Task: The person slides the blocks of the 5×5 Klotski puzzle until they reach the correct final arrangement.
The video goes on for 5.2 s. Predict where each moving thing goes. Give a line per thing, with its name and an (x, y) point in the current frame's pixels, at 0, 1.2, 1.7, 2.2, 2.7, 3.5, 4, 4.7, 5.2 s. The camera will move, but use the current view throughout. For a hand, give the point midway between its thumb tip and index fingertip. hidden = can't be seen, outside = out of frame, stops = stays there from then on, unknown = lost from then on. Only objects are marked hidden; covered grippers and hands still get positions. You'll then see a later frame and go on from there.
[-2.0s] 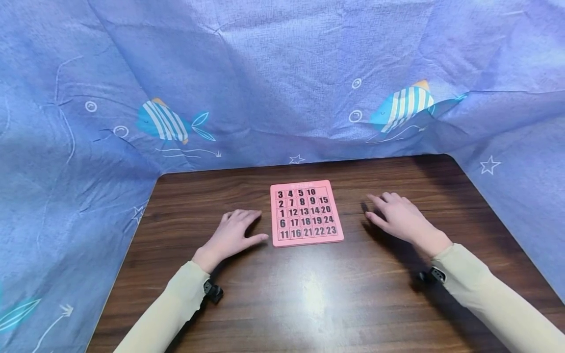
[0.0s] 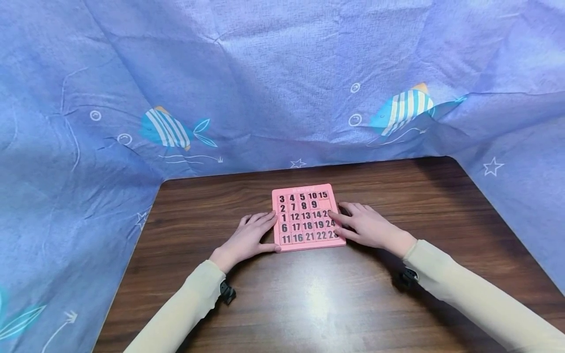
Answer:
pink tile 24: (330, 224) (330, 223) (328, 213) stops
pink tile 23: (333, 234) (333, 234) (333, 234) (333, 234) (330, 224) stops
right hand: (333, 222) (336, 230) (334, 224) (339, 241) (337, 238) (332, 244) (321, 247) (326, 247) (301, 249)

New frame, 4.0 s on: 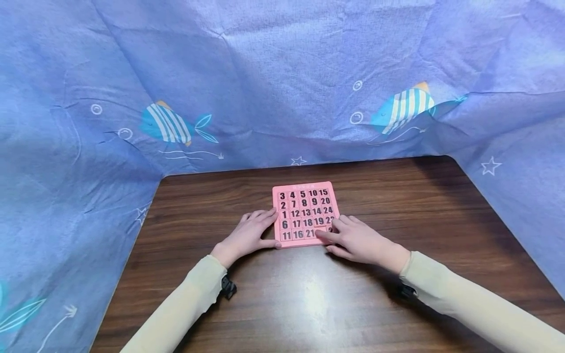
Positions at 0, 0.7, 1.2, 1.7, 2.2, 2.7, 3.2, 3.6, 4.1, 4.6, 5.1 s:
right hand: (321, 243) (326, 244) (302, 246) (316, 245) (290, 247) (300, 246) (291, 235) (291, 243) (289, 236) (288, 224) (290, 233)

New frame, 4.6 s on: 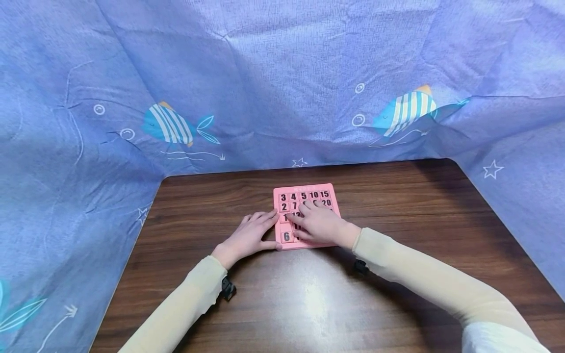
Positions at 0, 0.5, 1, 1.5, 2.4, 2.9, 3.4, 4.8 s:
right hand: (289, 226) (291, 235) (291, 213) (289, 218) (286, 204) (286, 211) (290, 210) (299, 204)

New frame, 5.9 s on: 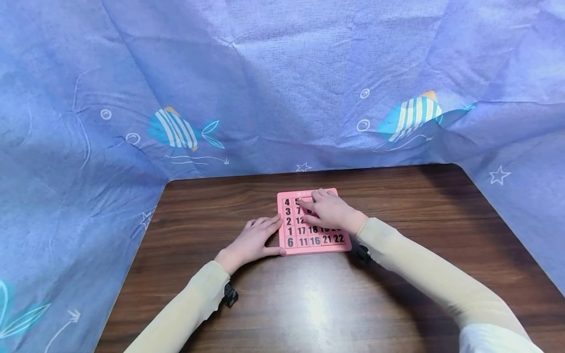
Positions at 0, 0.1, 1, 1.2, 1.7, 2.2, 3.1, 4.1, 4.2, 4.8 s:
right hand: (302, 211) (305, 210) (317, 210) (314, 211) (315, 209) (329, 209) (327, 211) (335, 212) (334, 211) (337, 218)

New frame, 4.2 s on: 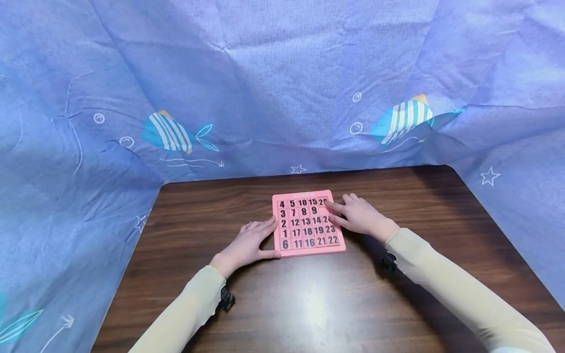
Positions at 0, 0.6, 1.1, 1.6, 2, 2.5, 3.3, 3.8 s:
pink tile 23: (330, 229) (330, 229) (330, 229) (330, 229) (330, 229) (330, 228) (328, 218) (328, 217)
right hand: (329, 213) (331, 220) (336, 229) (334, 223) (333, 219) (337, 239) (336, 229) (337, 240)

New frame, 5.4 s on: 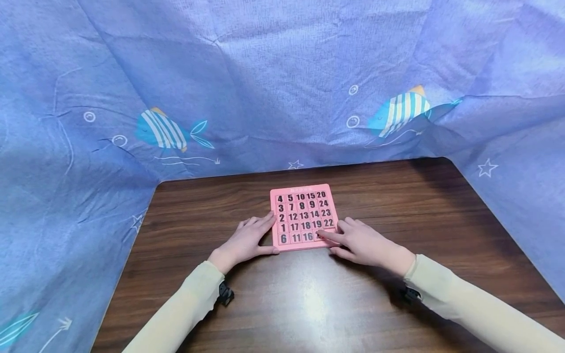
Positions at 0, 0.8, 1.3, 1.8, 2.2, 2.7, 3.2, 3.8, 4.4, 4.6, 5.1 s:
pink tile 16: (308, 236) (308, 236) (309, 236) (319, 235) (319, 235) (319, 234) (319, 234) hidden hidden hidden hidden
pink tile 11: (297, 238) (297, 238) (297, 238) (297, 238) (297, 238) (297, 237) (308, 236) hidden hidden hidden hidden
pink tile 6: (283, 239) (283, 239) (283, 239) (283, 239) (283, 239) (283, 239) (283, 239) (283, 239) (292, 239) (297, 238) hidden
right hand: (325, 244) (332, 245) (308, 248) (322, 247) (319, 246) (298, 249) (311, 247) (294, 248) (293, 248) (299, 248) (289, 237)

